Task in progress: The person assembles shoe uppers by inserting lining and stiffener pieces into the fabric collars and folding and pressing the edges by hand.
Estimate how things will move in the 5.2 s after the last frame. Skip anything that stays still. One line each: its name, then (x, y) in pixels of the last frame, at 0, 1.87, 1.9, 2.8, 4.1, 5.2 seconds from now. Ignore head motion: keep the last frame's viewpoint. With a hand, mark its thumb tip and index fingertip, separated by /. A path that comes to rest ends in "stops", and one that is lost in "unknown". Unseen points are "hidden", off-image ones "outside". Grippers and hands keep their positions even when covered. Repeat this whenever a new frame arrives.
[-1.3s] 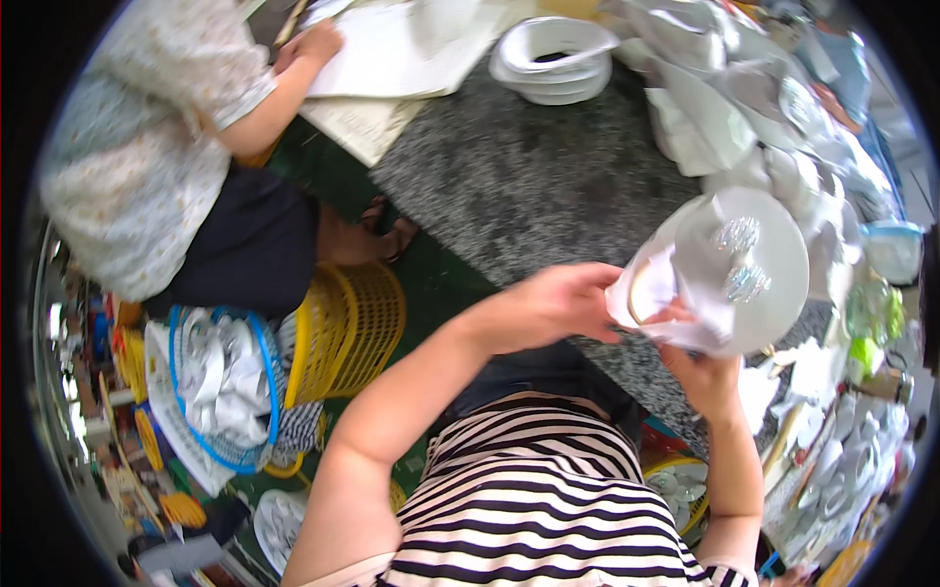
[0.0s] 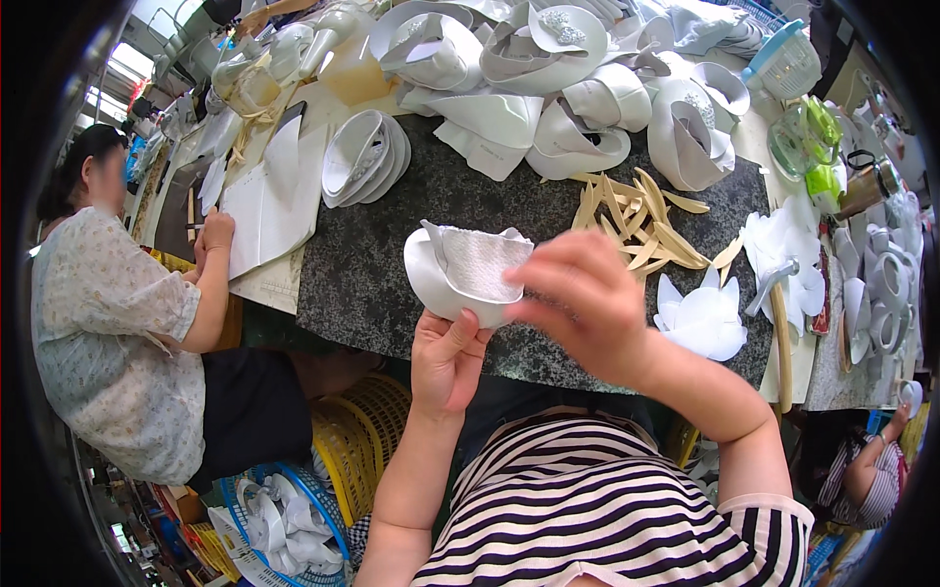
white shoe upper with rhinestone bow: (464, 274) (462, 286) (461, 289) (525, 324) (489, 268) (503, 282)
left hand: (463, 315)/(464, 269) (490, 333)/(474, 301) (491, 335)/(476, 303) (471, 344)/(475, 283) (473, 318)/(476, 297) (507, 351)/(506, 319)
right hand: (516, 309)/(518, 265) (518, 334)/(522, 318) (519, 336)/(523, 319) (545, 342)/(519, 311) (543, 329)/(538, 316) (558, 342)/(541, 329)

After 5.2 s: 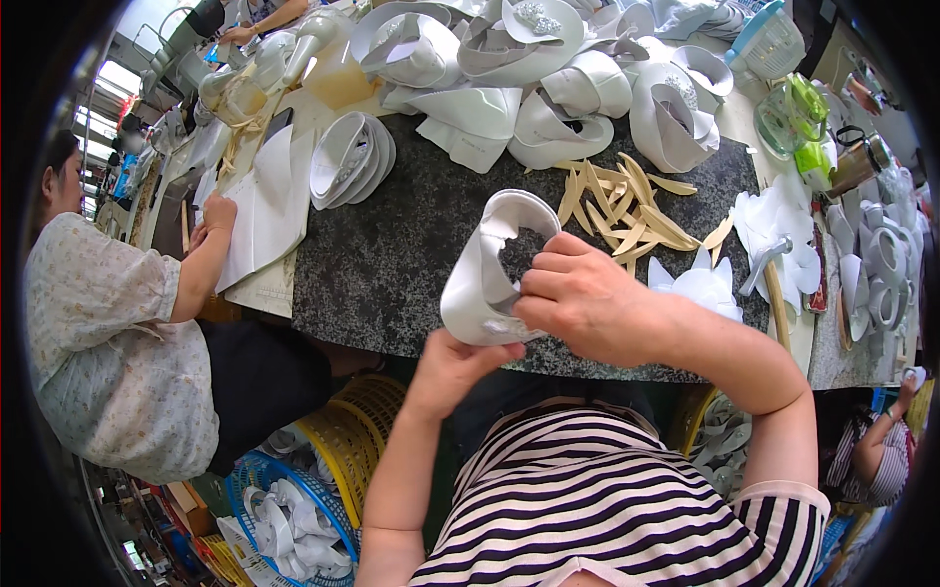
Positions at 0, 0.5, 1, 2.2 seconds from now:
white shoe upper with rhinestone bow: (492, 271) (481, 276) (516, 329) (493, 283)
left hand: (499, 341)/(498, 309) (482, 319)/(471, 272) (466, 369)/(460, 322) (492, 324)/(481, 294)
right hand: (550, 330)/(531, 317) (546, 332)/(526, 315) (566, 257)/(547, 244) (527, 334)/(522, 314)

